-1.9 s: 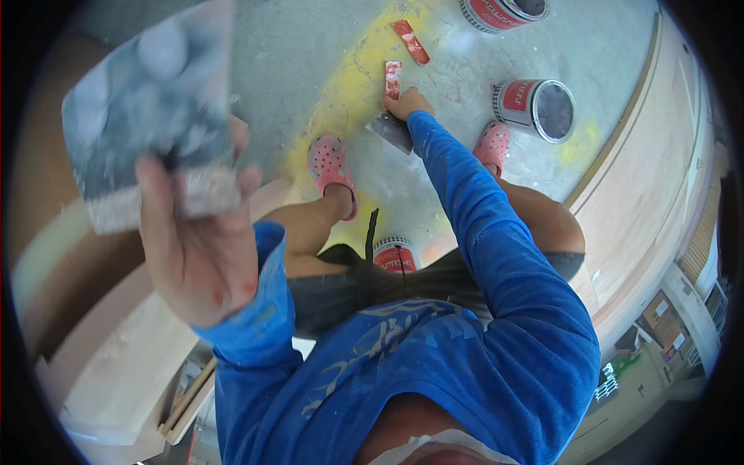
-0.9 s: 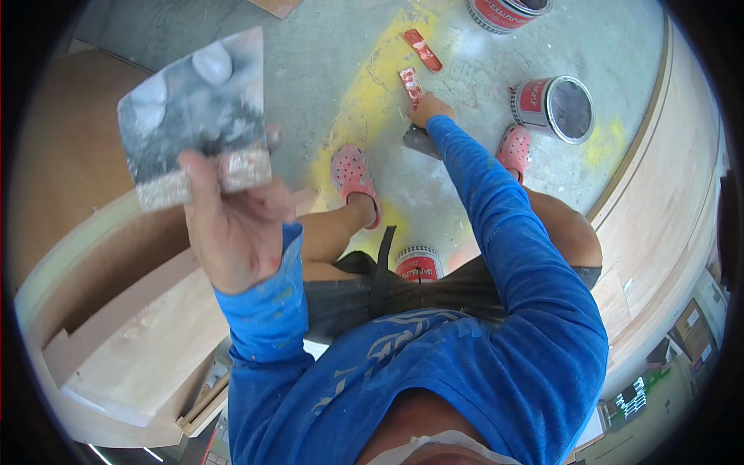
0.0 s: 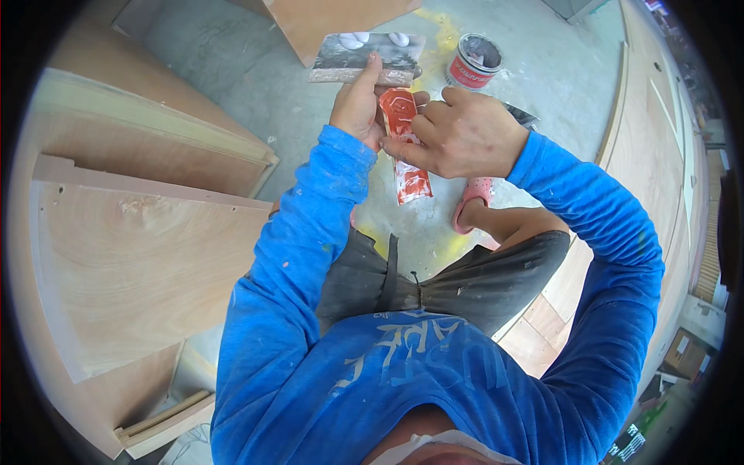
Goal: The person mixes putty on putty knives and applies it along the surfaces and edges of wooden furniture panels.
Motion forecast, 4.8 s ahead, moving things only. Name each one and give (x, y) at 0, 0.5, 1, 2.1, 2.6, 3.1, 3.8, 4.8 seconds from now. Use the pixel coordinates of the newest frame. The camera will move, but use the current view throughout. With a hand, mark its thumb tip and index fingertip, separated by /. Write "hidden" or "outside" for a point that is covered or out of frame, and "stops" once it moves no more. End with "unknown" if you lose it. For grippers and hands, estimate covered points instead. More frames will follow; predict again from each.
wide putty knife with putty blobs: (366, 58) (304, 49) (313, 54) (362, 62) (448, 91) (346, 53) (336, 41) (372, 33)
smaller dark putty knife: (520, 116) (487, 199) (413, 214) (420, 182) (523, 120) (488, 156) (446, 177) (435, 158)
red and white hardener tube: (405, 145) (357, 133) (357, 152) (385, 164) (415, 212) (386, 150) (437, 138) (436, 154)
left hand: (373, 54)/(399, 64) (303, 46)/(339, 46) (298, 51)/(340, 36) (356, 61)/(405, 78) (437, 116)/(445, 119) (368, 51)/(391, 59) (361, 56)/(370, 53) (394, 74)/(391, 58)
right hand: (427, 140)/(399, 136) (470, 151)/(473, 154) (423, 217)/(432, 208) (431, 173)/(440, 156) (528, 137)/(534, 130) (483, 131)/(484, 121) (436, 154)/(445, 152) (410, 87)/(401, 107)

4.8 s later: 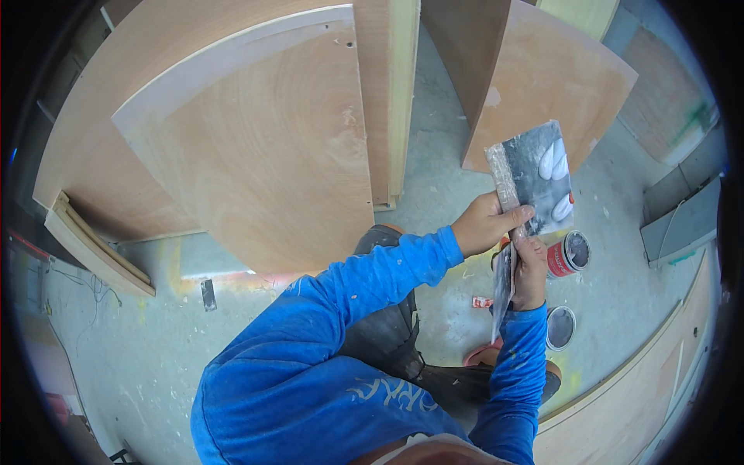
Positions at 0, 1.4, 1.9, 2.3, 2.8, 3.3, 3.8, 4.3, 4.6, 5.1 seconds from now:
wide putty knife with putty blobs: (532, 180) (531, 205) (531, 237) (535, 242) (541, 217) (535, 220) (535, 220) (530, 200) (544, 219) (535, 215)
smaller dark putty knife: (503, 285) (556, 286) (558, 294) (549, 299) (575, 275) (593, 256) (581, 248) (577, 278) (568, 303) (591, 285)
left hand: (526, 213)/(528, 203) (522, 229)/(533, 214) (514, 262)/(526, 253) (520, 256)/(529, 245) (527, 233)/(546, 227) (526, 233)/(542, 217) (528, 234)/(541, 216) (523, 217)/(542, 200) (529, 235)/(545, 218) (528, 236)/(539, 211)
right hand: (524, 229)/(510, 237) (574, 285)/(580, 279) (571, 287)/(580, 281) (565, 295)/(574, 282) (573, 284)/(578, 268) (589, 288)/(586, 263) (584, 282)/(581, 258) (576, 298)/(589, 275) (580, 296)/(572, 266) (590, 301)/(611, 293)

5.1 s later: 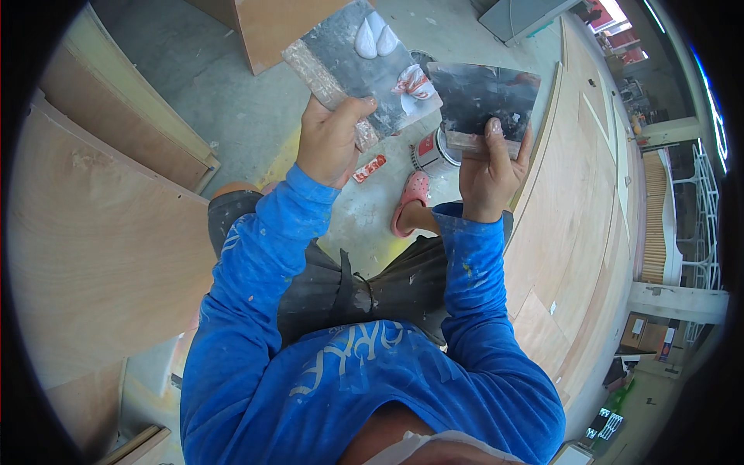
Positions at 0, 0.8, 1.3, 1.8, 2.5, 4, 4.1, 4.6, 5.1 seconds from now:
wide putty knife with putty blobs: (360, 72) (369, 80) (338, 70) (359, 75) (353, 79) (359, 81) (357, 81) (365, 83) (363, 85)
smaller dark putty knife: (484, 108) (449, 102) (467, 114) (461, 85) (439, 100) (453, 124) (470, 113) (458, 78) (441, 88)
left hand: (367, 101)/(363, 65) (369, 106)/(374, 82) (332, 87)/(333, 53) (361, 98)/(371, 67) (363, 106)/(372, 78) (359, 102)/(370, 73) (360, 102)/(368, 74) (370, 108)/(377, 86) (368, 109)/(376, 86)
right hand: (495, 127)/(515, 106) (481, 128)/(460, 110) (461, 142)/(445, 129) (492, 120)/(468, 96) (479, 120)/(455, 93) (458, 133)/(443, 107) (475, 125)/(462, 97) (478, 111)/(451, 87) (474, 124)/(448, 98)

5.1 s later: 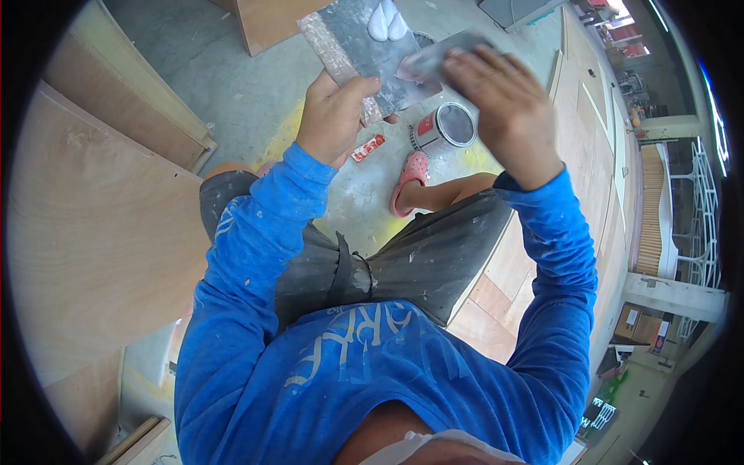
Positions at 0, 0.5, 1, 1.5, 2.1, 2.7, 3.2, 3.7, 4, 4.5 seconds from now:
wide putty knife with putty blobs: (366, 56) (361, 52) (360, 53) (331, 42) (349, 46) (302, 45) (255, 62) (243, 128) (160, 191) (126, 304)
smaller dark putty knife: (448, 60) (430, 65) (438, 71) (480, 75) (473, 51) (415, 66) (363, 49) (367, 123) (338, 106) (178, 242)
left hand: (372, 80)/(380, 57) (357, 71)/(369, 50) (362, 81)/(369, 63) (330, 57)/(338, 37) (355, 73)/(362, 44) (296, 71)/(313, 38) (270, 121)/(266, 97) (244, 175)/(232, 143) (193, 213)/(166, 180) (165, 302)/(153, 286)
right hand: (480, 98)/(455, 70) (456, 99)/(444, 69) (479, 97)/(455, 73) (472, 103)/(471, 76) (485, 86)/(459, 62) (440, 97)/(418, 58) (396, 108)/(359, 86) (379, 129)/(364, 111) (352, 112)/(315, 102) (221, 217)/(183, 242)

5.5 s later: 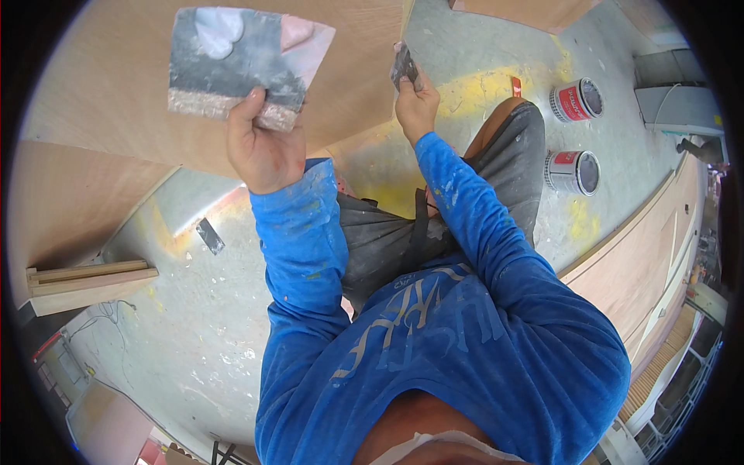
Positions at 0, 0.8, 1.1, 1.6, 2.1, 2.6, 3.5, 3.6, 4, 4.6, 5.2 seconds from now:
wide putty knife with putty blobs: (246, 67) (207, 129) (258, 101) (279, 72) (168, 56) (198, 77) (236, 44) (238, 45) (236, 50) (245, 43) (250, 43)
smaller dark putty knife: (403, 67) (368, 83) (400, 84) (435, 74) (411, 98) outside hidden hidden hidden hidden hidden
left hand: (249, 94)/(242, 68) (215, 158)/(204, 133) (256, 125)/(252, 104) (300, 104)/(291, 83) (188, 55)/(194, 25) (206, 107)/(195, 79) (243, 85)/(232, 55) (243, 87)/(232, 55) (242, 91)/(231, 58) (251, 88)/(238, 51) (255, 83)/(241, 51)
right hand: (404, 78)/(409, 61) (364, 95)/(368, 69) (408, 97)/(406, 63) (459, 101)/(432, 83) (419, 101)/(416, 89) outside unknown

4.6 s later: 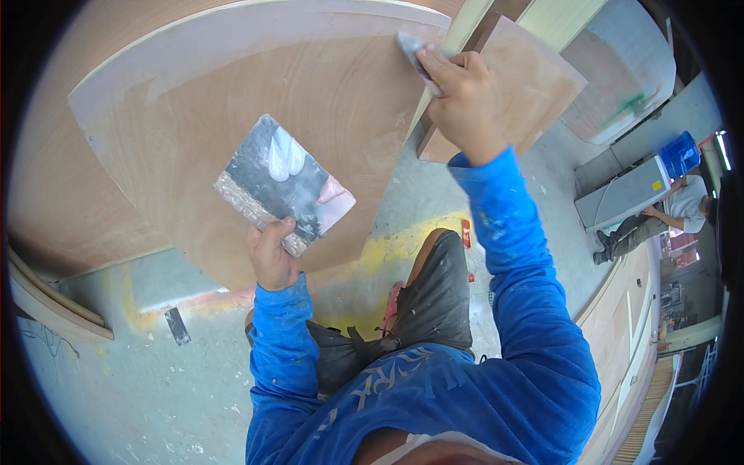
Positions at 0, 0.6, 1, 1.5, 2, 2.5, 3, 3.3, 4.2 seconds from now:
wide putty knife with putty blobs: (285, 184) (287, 183) (285, 184) (284, 182) (265, 204) (264, 202) (274, 200) (264, 227) (90, 360)
smaller dark putty knife: (423, 60) (435, 51) (416, 42) (461, 54) (451, 49) (444, 26) (503, 92) (425, 189) (136, 141)
left hand: (284, 222)/(276, 186) (286, 218)/(275, 185) (285, 220)/(275, 183) (284, 216)/(273, 182) (264, 241)/(251, 205) (262, 240)/(254, 208) (277, 232)/(266, 199) (293, 265)/(270, 217) (107, 373)/(94, 358)
right hand: (443, 83)/(429, 54) (430, 69)/(425, 40) (416, 63)/(408, 31) (462, 76)/(460, 51) (461, 75)/(438, 53) (467, 54)/(426, 37) (496, 114)/(485, 85) (451, 206)/(425, 194) (168, 137)/(132, 143)

